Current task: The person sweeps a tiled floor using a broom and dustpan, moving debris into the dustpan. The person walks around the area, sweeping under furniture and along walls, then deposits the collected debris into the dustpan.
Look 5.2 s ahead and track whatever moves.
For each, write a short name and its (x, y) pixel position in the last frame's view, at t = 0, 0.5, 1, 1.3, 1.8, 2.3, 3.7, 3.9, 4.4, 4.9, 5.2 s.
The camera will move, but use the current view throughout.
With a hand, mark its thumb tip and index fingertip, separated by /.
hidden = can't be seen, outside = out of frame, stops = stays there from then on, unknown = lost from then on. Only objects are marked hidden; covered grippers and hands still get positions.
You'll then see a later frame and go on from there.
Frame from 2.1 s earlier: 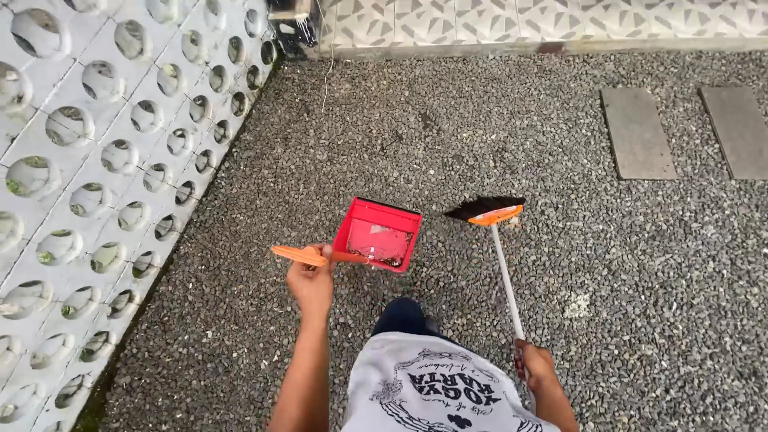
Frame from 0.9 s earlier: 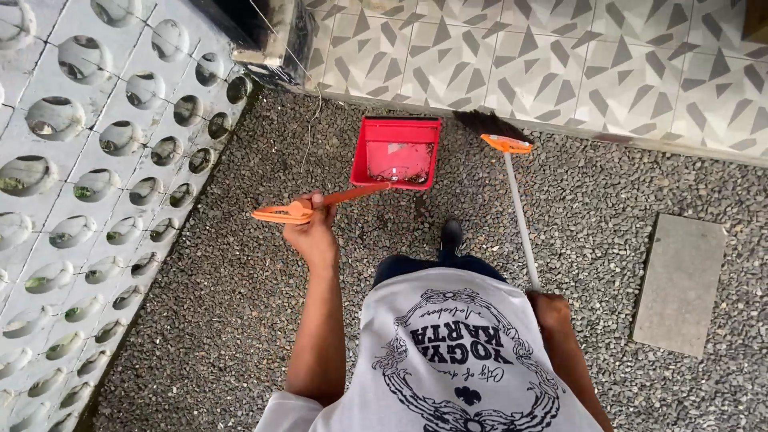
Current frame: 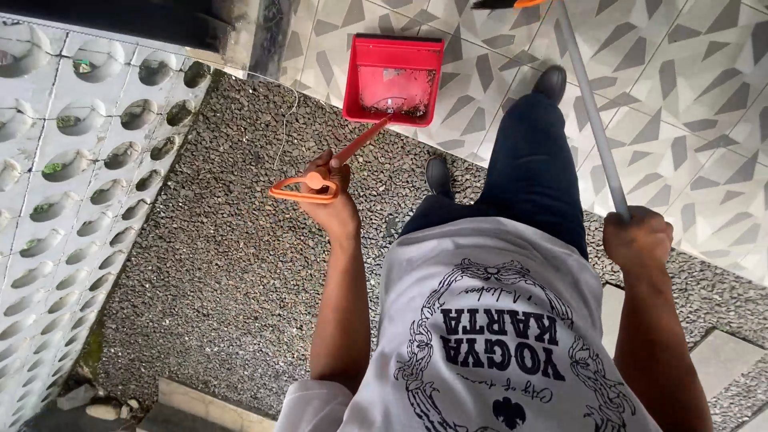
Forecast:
red dustpan with long orange handle: (391, 86) outside outside outside outside outside outside outside outside outside outside
broom with orange head and gray handle: (588, 96) outside outside outside outside outside outside outside outside outside outside
left hand: (336, 165)/(330, 160) (372, 16)/(367, 15) (457, 13)/(448, 29) (513, 12)/(504, 18) outside/(595, 4) outside (667, 18)/(657, 30) (634, 13)/(624, 24) outside (401, 9)/(401, 18) (415, 54)/(414, 63)
right hand: (617, 218)/(619, 230) outside unknown

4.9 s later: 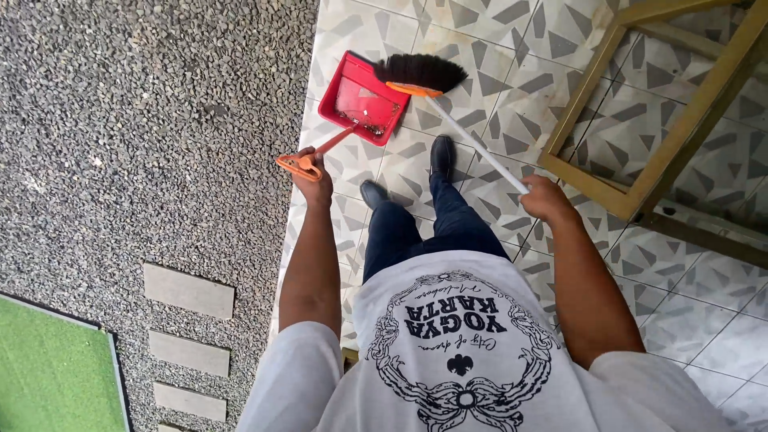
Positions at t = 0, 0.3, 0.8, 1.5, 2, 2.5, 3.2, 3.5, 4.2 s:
red dustpan with long orange handle: (362, 102) (347, 121) (307, 137) (308, 123) (321, 119) (393, 112) (440, 90) (456, 81) (457, 84)
broom with orange head and gray handle: (468, 138) (464, 108) (380, 181) (481, 157) (417, 239) (519, 179) (612, 116) (549, 138) (607, 58)
left hand: (319, 152)/(314, 152) (286, 170)/(281, 169) (260, 175)/(255, 174) (264, 150)/(264, 143) (278, 134)/(277, 129) (343, 133)/(339, 123) (376, 118)/(373, 107) (398, 117)/(393, 109) (390, 116)/(384, 108)
right hand: (526, 198)/(525, 179) (516, 173)/(511, 152) (419, 211)/(419, 193) (480, 224)/(488, 207) (446, 298)/(449, 284) (510, 235)/(519, 230) (601, 188)/(606, 174) (579, 204)/(571, 191) (618, 125)/(622, 115)

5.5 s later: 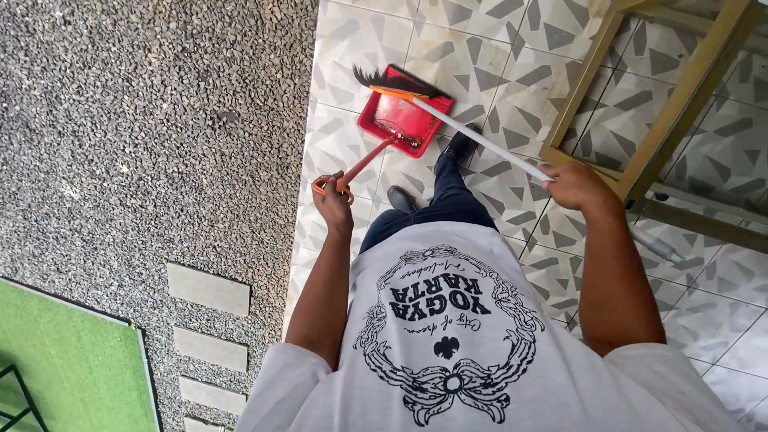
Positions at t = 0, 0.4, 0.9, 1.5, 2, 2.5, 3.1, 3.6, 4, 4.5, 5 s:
red dustpan with long orange handle: (402, 118) (347, 163) (314, 204) (307, 197) (306, 189) (336, 249) (364, 330) (371, 354) (387, 344) (388, 378) (416, 368)
broom with orange head and gray handle: (492, 146) (541, 106) (391, 223) (405, 70) (380, 172) (388, 171) (349, 230) (382, 250) (399, 240) (388, 264) (397, 295)
left hand: (335, 180)/(330, 180) (298, 226)/(296, 225) (292, 233)/(288, 235) (296, 256)/(296, 255) (313, 243)/(311, 246) (348, 322)/(349, 312) (391, 372)/(390, 364) (399, 394)/(401, 387) (419, 383)/(418, 378) outside (450, 409)/(447, 405)
right hand: (548, 184)/(541, 170) (568, 165)/(575, 158) (439, 258)/(445, 241) (456, 86)/(455, 71) (425, 162)/(423, 154) (424, 154)/(416, 142) (387, 216)/(380, 205) (407, 232)/(400, 220) (439, 220)/(435, 207) (401, 241)/(394, 232) (422, 270)/(416, 264)

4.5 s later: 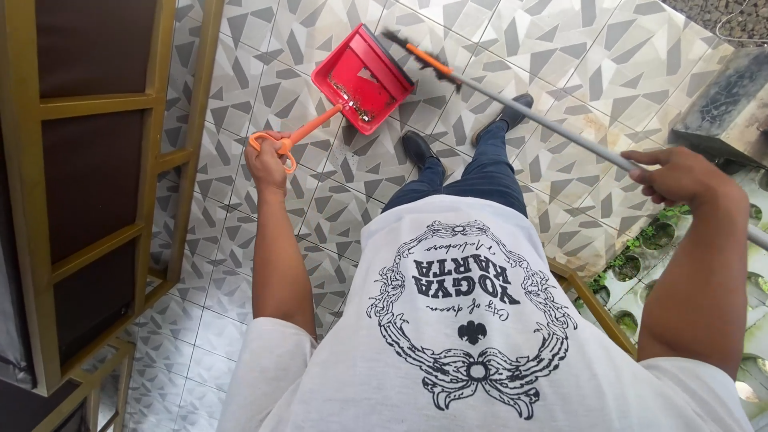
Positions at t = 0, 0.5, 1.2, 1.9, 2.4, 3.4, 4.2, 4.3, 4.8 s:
red dustpan with long orange handle: (361, 83) (344, 115) (327, 70) (287, 57) (261, 87) (212, 138) (209, 137) (208, 141) (200, 147)
broom with orange head and gray handle: (558, 128) (455, 105) outside (389, 90) (376, 27) outside (297, 52) (282, 15) (244, 26)
left hand: (277, 143)/(281, 140) (290, 159)/(294, 154) (241, 144)/(245, 139) (227, 125)/(226, 121) (212, 160)/(211, 156) (182, 195)/(187, 189) (190, 208)/(194, 206) (193, 210)/(198, 207) (201, 216)/(205, 212)
right hand: (630, 172)/(618, 154) (509, 156)/(500, 142) outside (440, 93)/(440, 95) (431, 80)/(430, 63) outside (345, 43)/(347, 34) (326, 1)/outside (299, 21)/(296, 15)

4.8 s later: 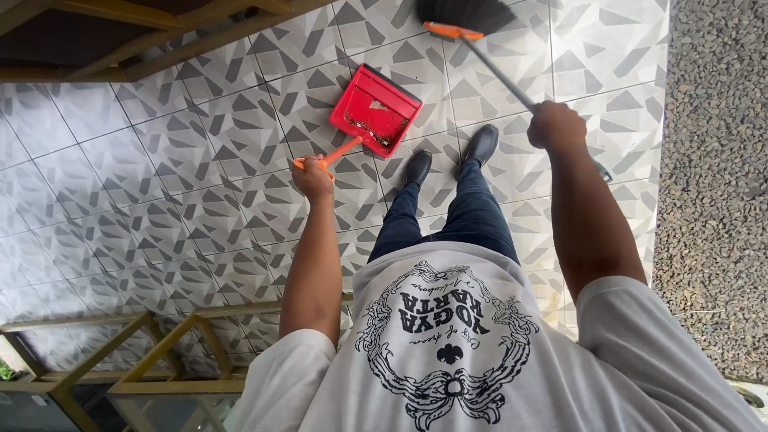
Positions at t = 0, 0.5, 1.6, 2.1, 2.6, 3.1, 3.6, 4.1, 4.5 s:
red dustpan with long orange handle: (374, 114) (358, 128) (308, 164) (297, 170) (305, 171) (309, 188) (291, 223) (262, 233) (249, 238)
broom with orange head and gray handle: (502, 76) (483, 95) (542, 128) (438, 214) (539, 171) (422, 249) (525, 299) (350, 271) (365, 306)
left hand: (314, 163)/(319, 162) (305, 178)/(312, 174) (231, 201)/(238, 198) (228, 201)/(230, 196) (241, 208)/(243, 203) (248, 219)/(251, 215) (194, 247)/(201, 235) (198, 237)/(200, 231) (187, 242)/(192, 238)
right hand: (542, 131)/(539, 118) (539, 133)/(536, 124) (569, 190)/(574, 181) (488, 267)/(494, 251) (543, 242)/(547, 232) (467, 305)/(471, 288) (514, 368)/(512, 358) (347, 331)/(357, 318) (363, 355)/(375, 339)

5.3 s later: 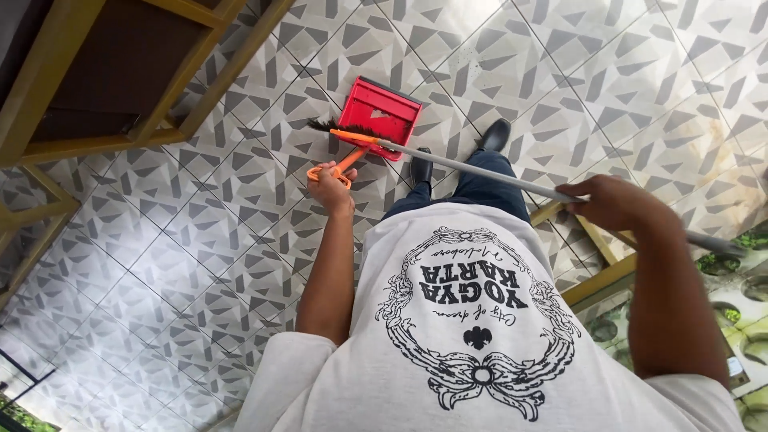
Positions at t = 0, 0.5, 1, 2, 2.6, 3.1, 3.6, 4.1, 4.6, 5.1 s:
red dustpan with long orange handle: (377, 122) (362, 97) (354, 105) (329, 102) (337, 109) (355, 120) (405, 155) (514, 167) (566, 199) (569, 237)
broom with orange head and gray handle: (504, 179) outside (459, 48) outside (323, 1) outside (346, 94) (428, 156) (479, 276) (470, 334)
left hand: (330, 170)/(328, 167) (332, 165)/(330, 163) (345, 167)/(344, 167) (357, 161)/(356, 158) (379, 154)/(376, 153) (427, 159)/(421, 160) (495, 146)/(493, 152) (568, 126)/(569, 136) (602, 140)/(607, 142) (591, 158)/(598, 156)
right hand: (571, 206)/(558, 190) outside (522, 28)/(516, 27) outside outside outside outside/(338, 3) (402, 71)/(390, 89) (428, 238)/(427, 245) (452, 313)/(448, 314)

